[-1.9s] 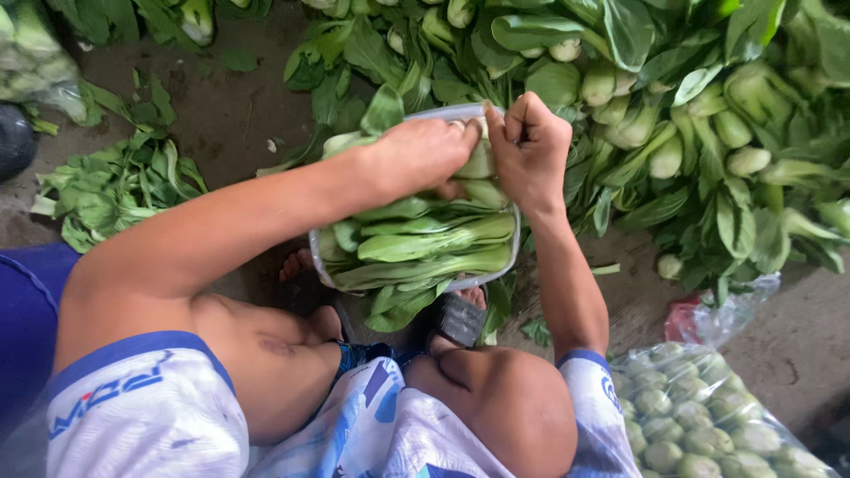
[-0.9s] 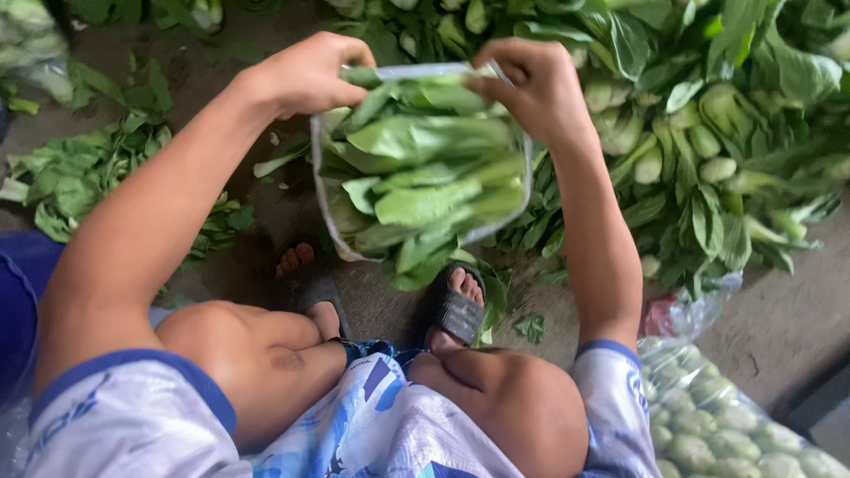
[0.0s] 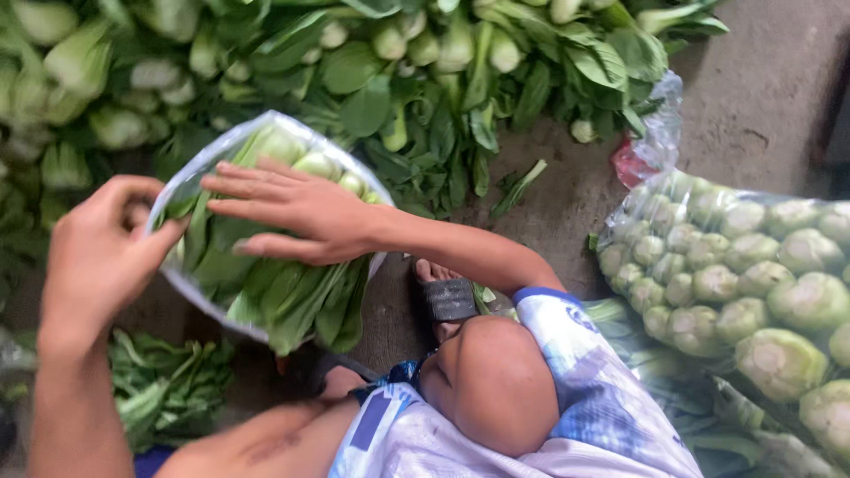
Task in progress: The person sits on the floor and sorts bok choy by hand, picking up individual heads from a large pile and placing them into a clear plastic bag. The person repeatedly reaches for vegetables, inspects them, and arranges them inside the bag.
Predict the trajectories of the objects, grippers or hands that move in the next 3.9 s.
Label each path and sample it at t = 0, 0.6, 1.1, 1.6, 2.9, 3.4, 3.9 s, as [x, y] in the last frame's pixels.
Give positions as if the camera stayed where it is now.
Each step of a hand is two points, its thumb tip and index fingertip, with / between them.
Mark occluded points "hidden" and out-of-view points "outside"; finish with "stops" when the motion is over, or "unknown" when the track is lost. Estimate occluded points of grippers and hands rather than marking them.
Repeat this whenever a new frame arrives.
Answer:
bunch of leafy bok choy: hidden hidden [486, 215] [469, 260] [448, 289] [456, 274] [444, 271]
left hand: [184, 225]/[161, 200] [421, 394]/[426, 377] [446, 256]/[446, 240] [450, 254]/[462, 234] [449, 261]/[451, 242] [446, 264]/[474, 248] [430, 258]/[455, 242]
right hand: [253, 244]/[218, 192] [563, 94]/[579, 53] [533, 227]/[517, 204] [530, 235]/[518, 201] [494, 246]/[510, 215] [509, 203]/[535, 194] [550, 206]/[571, 210]

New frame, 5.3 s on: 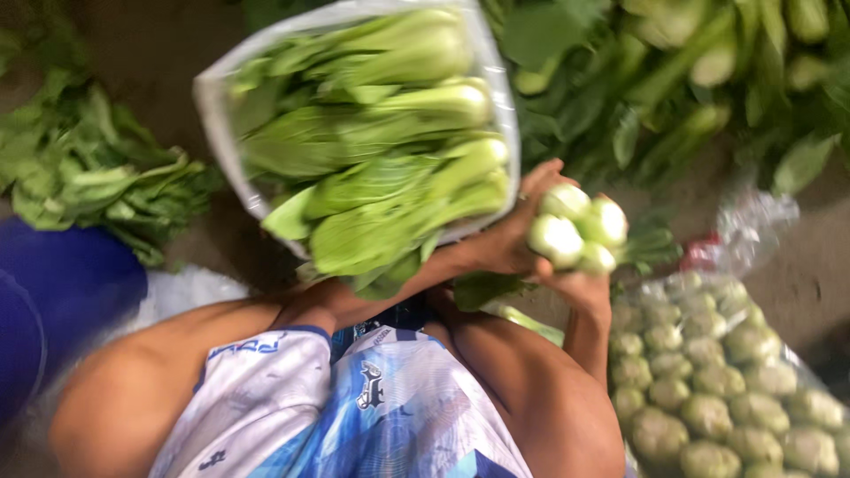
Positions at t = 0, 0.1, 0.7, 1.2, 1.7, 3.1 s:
open clear plastic bag of bok choy: [365, 139] [365, 139] [365, 139] [408, 125] [375, 142] [362, 146]
bunch of leafy bok choy: [574, 232] [584, 242] [696, 251] [580, 295] [358, 219] [405, 239]
left hand: [553, 282]/[568, 181] [560, 287]/[585, 184] [386, 307]/[383, 296] [366, 202]/[365, 200] [360, 228]/[390, 225] [284, 187]/[279, 164]
right hand: [535, 267]/[568, 215] [555, 270]/[604, 205] [688, 237]/[808, 170] [609, 300]/[657, 213] [435, 236]/[367, 160] [613, 173]/[678, 182]

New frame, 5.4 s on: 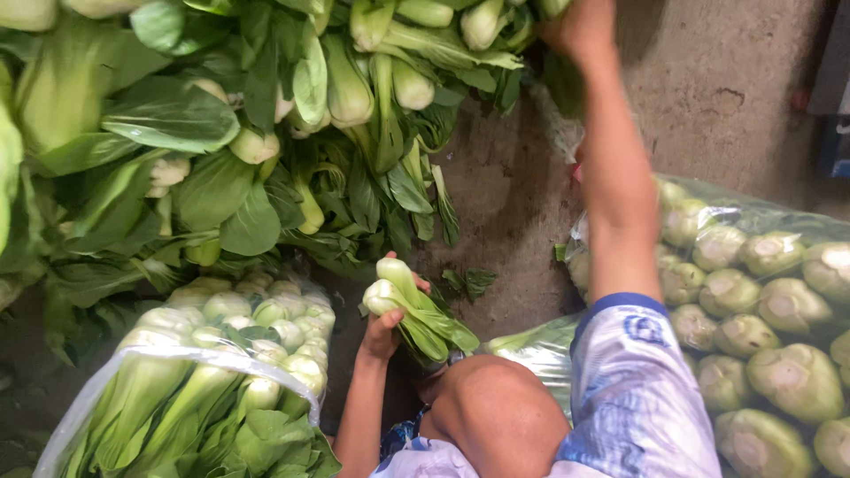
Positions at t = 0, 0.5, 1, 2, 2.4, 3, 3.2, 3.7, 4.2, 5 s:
open clear plastic bag of bok choy: [199, 392] [199, 392] [199, 392] [199, 392] [199, 392] [304, 314] [311, 314] [303, 337] [270, 373] [353, 304]
bunch of plump bok choy: [414, 312] [406, 269] [402, 298] [482, 228] [492, 217] [99, 477] [154, 438] [236, 388] [173, 411] [158, 434]
left hand: [399, 313]/[393, 251] [444, 287]/[396, 231] [455, 326]/[395, 220] [492, 219]/[473, 161] outside/[489, 409] [190, 268]/[209, 255] [168, 239]/[213, 234] [178, 293]/[180, 288] [240, 327]/[201, 318] [203, 450]/[115, 447]
right hand: [540, 12]/outside [479, 215]/[479, 168] [465, 301]/[459, 187] [495, 233]/[501, 153] [500, 201]/[515, 64] [320, 315]/[115, 275] [340, 307]/[158, 293] [371, 311]/[273, 262] [315, 361]/[250, 295] [336, 179]/[299, 151]

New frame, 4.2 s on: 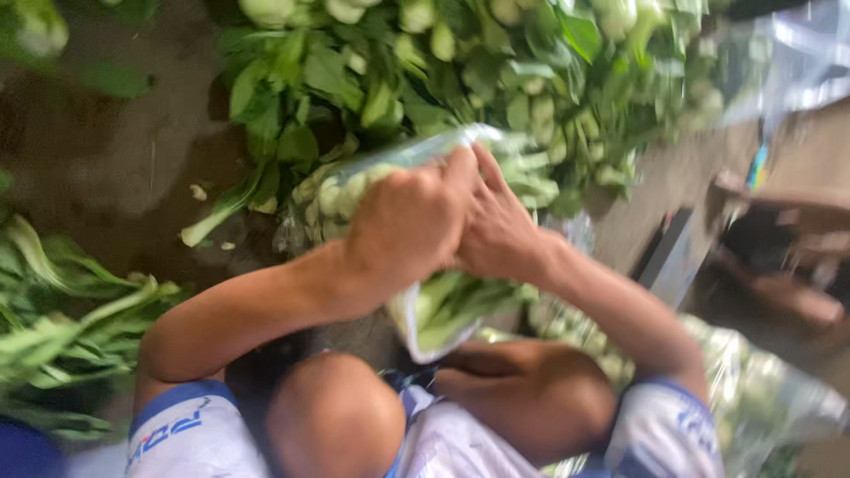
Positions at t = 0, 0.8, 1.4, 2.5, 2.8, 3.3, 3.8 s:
open clear plastic bag of bok choy: [432, 239] [454, 241] [405, 236] [426, 242] [447, 224] stops
bunch of plump bok choy: [478, 199] [512, 200] [399, 202] [485, 203] stops
small bok choy head: hidden hidden hidden hidden hidden [437, 244] [407, 257]
left hand: [465, 190]/[458, 165] [462, 241]/[490, 187] [421, 207]/[431, 155] [445, 139]/[451, 122] [457, 321]/[485, 290] [429, 268]/[411, 229] [415, 262]/[406, 239]
right hand: [418, 261]/[412, 181] [510, 160]/[488, 129] [444, 129]/[446, 115] [446, 254]/[459, 240] [491, 186]/[508, 164] [469, 248]/[467, 222] [498, 137]/[520, 109]

